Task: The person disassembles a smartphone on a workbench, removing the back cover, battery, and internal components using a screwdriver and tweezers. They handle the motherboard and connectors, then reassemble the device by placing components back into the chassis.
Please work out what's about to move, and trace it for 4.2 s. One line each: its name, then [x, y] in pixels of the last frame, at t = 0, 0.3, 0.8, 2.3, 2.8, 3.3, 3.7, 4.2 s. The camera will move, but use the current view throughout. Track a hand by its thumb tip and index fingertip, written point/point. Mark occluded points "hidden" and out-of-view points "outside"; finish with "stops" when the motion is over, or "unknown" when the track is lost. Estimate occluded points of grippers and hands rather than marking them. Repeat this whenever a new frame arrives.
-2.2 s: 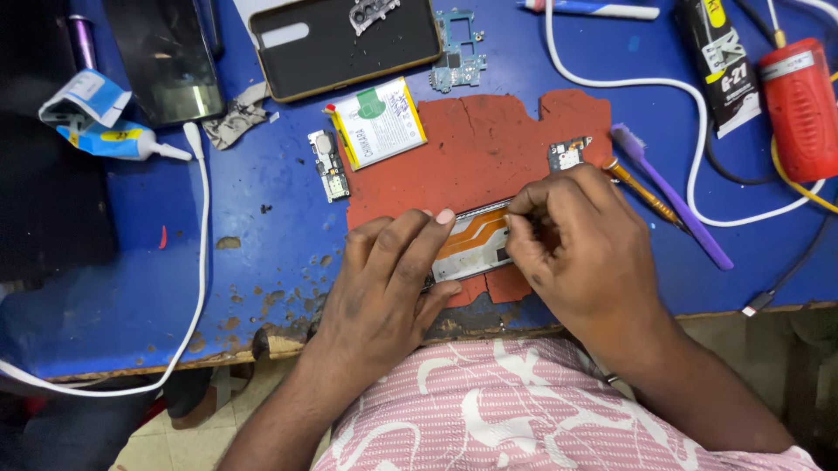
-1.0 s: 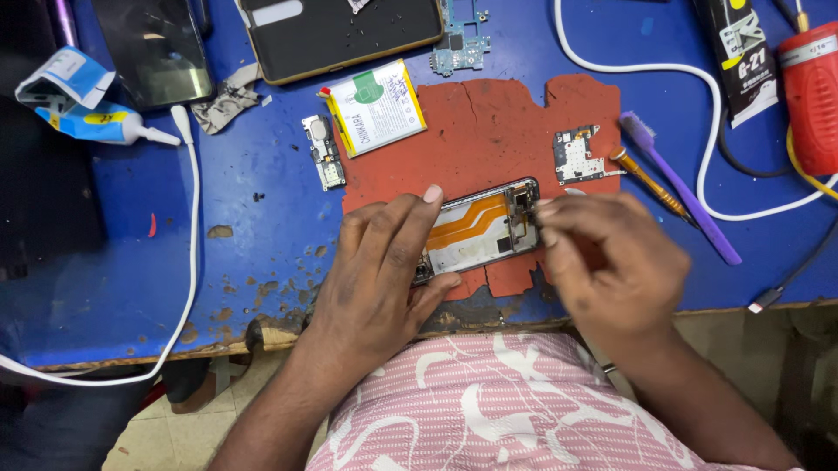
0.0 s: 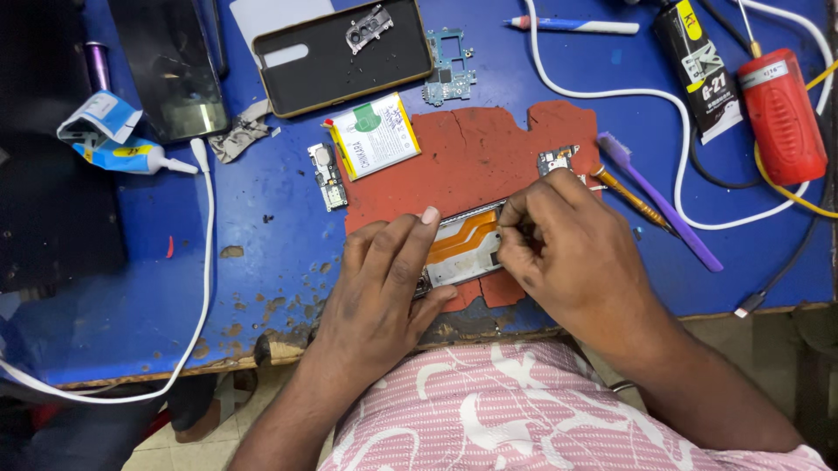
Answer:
opened smartphone chassis with orange flex cable: [448, 249] [446, 249] [449, 245] [419, 249] stops
left hand: [453, 295]/[429, 213] [454, 296]/[426, 212] [454, 294]/[426, 205] [471, 302]/[469, 252] stops
right hand: [503, 235]/[514, 222] [502, 239]/[506, 232] [501, 272]/[493, 259] [625, 207]/[635, 193] [499, 237]/[484, 210] [500, 247]/[480, 224] [503, 244]/[485, 226] [504, 246]/[484, 216]

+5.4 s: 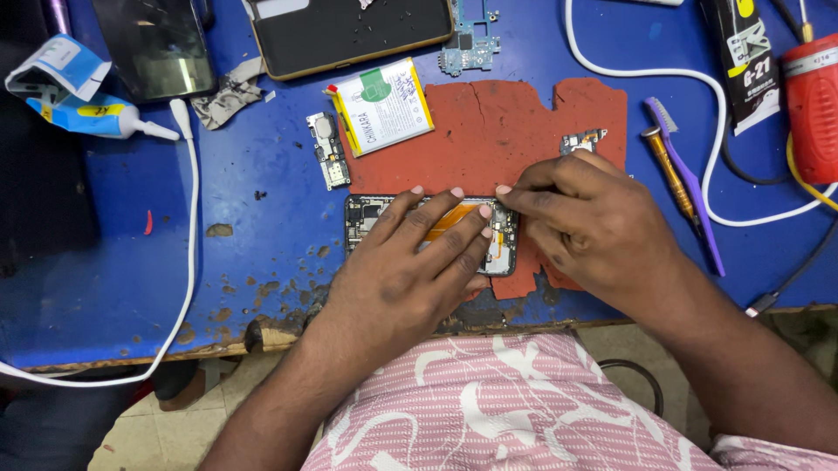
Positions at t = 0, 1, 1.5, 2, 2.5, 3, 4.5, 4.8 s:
opened smartphone chassis with orange flex cable: [431, 234] [514, 285] [510, 295] [528, 292] [543, 290] [552, 301] [530, 269] [536, 268]
silver scalpel blade: [606, 206] [606, 206] [606, 206] [606, 206] [606, 206] [616, 202] [636, 218] [631, 216]
left hand: [482, 288]/[482, 241] [535, 352]/[550, 253] [534, 352]/[537, 268] [544, 410]/[553, 264] [576, 403]/[563, 262] [570, 401]/[562, 263] [560, 281]/[577, 254] [563, 279]/[587, 251]
right hand: [523, 220]/[505, 196] [566, 268]/[590, 229] [552, 304]/[605, 264] [566, 286]/[613, 284] [578, 285]/[620, 288] [647, 239]/[659, 237] [684, 258]/[702, 227] [684, 266]/[704, 227]

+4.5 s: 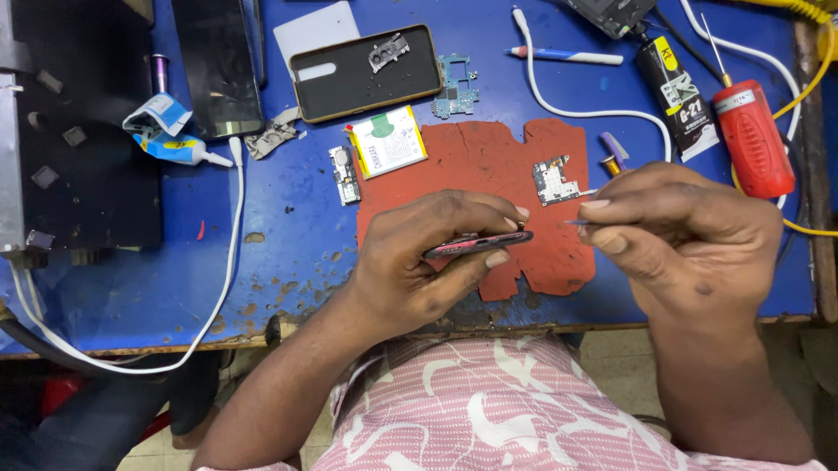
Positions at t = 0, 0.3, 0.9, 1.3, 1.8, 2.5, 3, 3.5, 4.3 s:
opened smartphone chassis with orange flex cable: [474, 245] [478, 243] [481, 244] [480, 244] [480, 246] [491, 246] [490, 252] [491, 254] [478, 245]
silver scalpel blade: [577, 222] [565, 217] [536, 233] [532, 233] [527, 236] [547, 231] [539, 239] [537, 242] [527, 245]
left hand: [501, 257]/[505, 227] [503, 255]/[511, 224] [503, 256]/[512, 222] [501, 257]/[513, 224] [504, 257]/[512, 227] [522, 257]/[521, 228] [523, 262]/[518, 232] [522, 267]/[520, 236] [516, 252]/[511, 229]
right hand: [598, 236]/[606, 208] [588, 232]/[594, 199] [565, 247]/[554, 226] [560, 243]/[549, 228] [556, 243]/[544, 235] [564, 243]/[564, 233] [566, 247]/[561, 236] [558, 248]/[552, 237] [516, 262]/[525, 252]

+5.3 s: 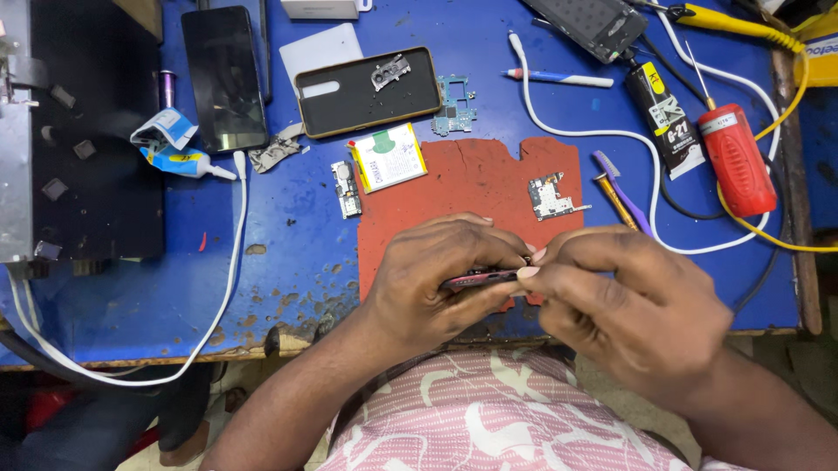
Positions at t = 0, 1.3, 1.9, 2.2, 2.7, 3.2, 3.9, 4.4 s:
opened smartphone chassis with orange flex cable: [484, 279] [503, 289] [461, 265] [447, 264] [394, 148] [270, 133] outside outside
silver scalpel blade: [530, 263] [541, 283] [549, 240] [528, 246] [503, 231] hidden hidden hidden
left hand: [524, 289]/[518, 260] [538, 309]/[528, 276] [494, 275]/[492, 249] [456, 269]/[455, 243] [339, 236]/[310, 223] outside outside outside
right hand: [541, 289]/[538, 267] [568, 280]/[539, 275] [561, 251]/[560, 240] [533, 254]/[537, 240] [438, 246]/[420, 179] [268, 185]/[274, 171] outside outside

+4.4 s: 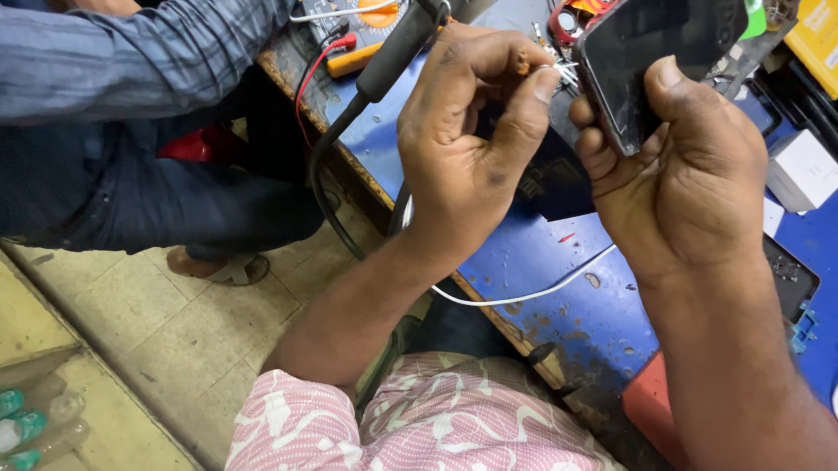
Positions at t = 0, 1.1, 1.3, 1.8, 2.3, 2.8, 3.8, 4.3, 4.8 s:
opened smartphone chassis with orange flex cable: [661, 55] [714, 68] [703, 74] [649, 46] [629, 46] [624, 54] [649, 55] [704, 50] [756, 398]
SIM ejector pin on orange string: [557, 67] [540, 99] [510, 106] [533, 77] [552, 65] [555, 64] [550, 77] [529, 92] [460, 42]
left hand: [545, 77]/[533, 81] [536, 103]/[521, 112] [509, 105]/[497, 118] [519, 83]/[509, 82] [529, 73]/[514, 80] [539, 68]/[522, 77] [541, 83]/[533, 77] [520, 102]/[512, 92] [543, 314]/[567, 303]
right hand: [671, 62]/[628, 66] [662, 105]/[645, 90] [658, 110]/[667, 71] [668, 43]/[611, 38] [663, 31]/[608, 52] [657, 42]/[607, 59] [663, 67]/[642, 48] [706, 73]/[670, 54] [711, 365]/[758, 335]

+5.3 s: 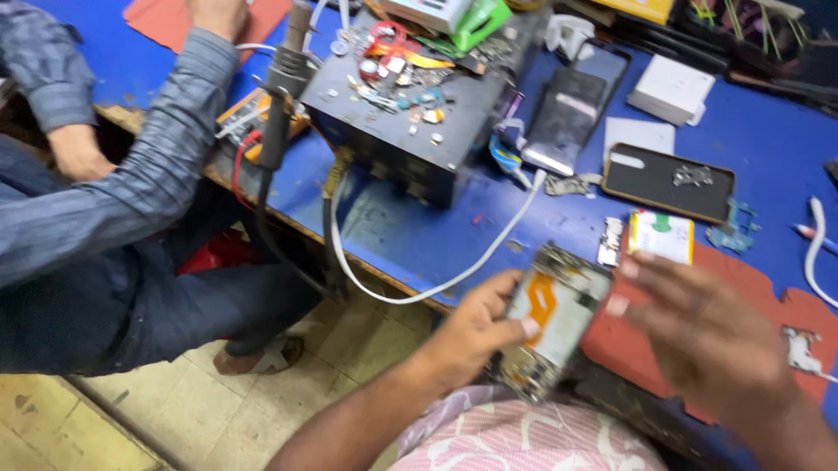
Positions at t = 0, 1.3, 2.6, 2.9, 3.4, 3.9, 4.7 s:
opened smartphone chassis with orange flex cable: [550, 322] [523, 314] [721, 354] [716, 352] [748, 340] [763, 338] [729, 361]
left hand: [536, 323]/[550, 286] [519, 294]/[528, 279] [704, 351]/[745, 352] [696, 346]/[739, 350] [748, 343]/[747, 339] [754, 340]/[737, 335] [739, 380]/[745, 360]
right hand: [637, 303]/[616, 285] [602, 143]/[613, 135] [794, 381]/[827, 366] [802, 383]/[826, 365] [806, 361]/[826, 348] [790, 365]/[802, 346] [788, 391]/[804, 372]

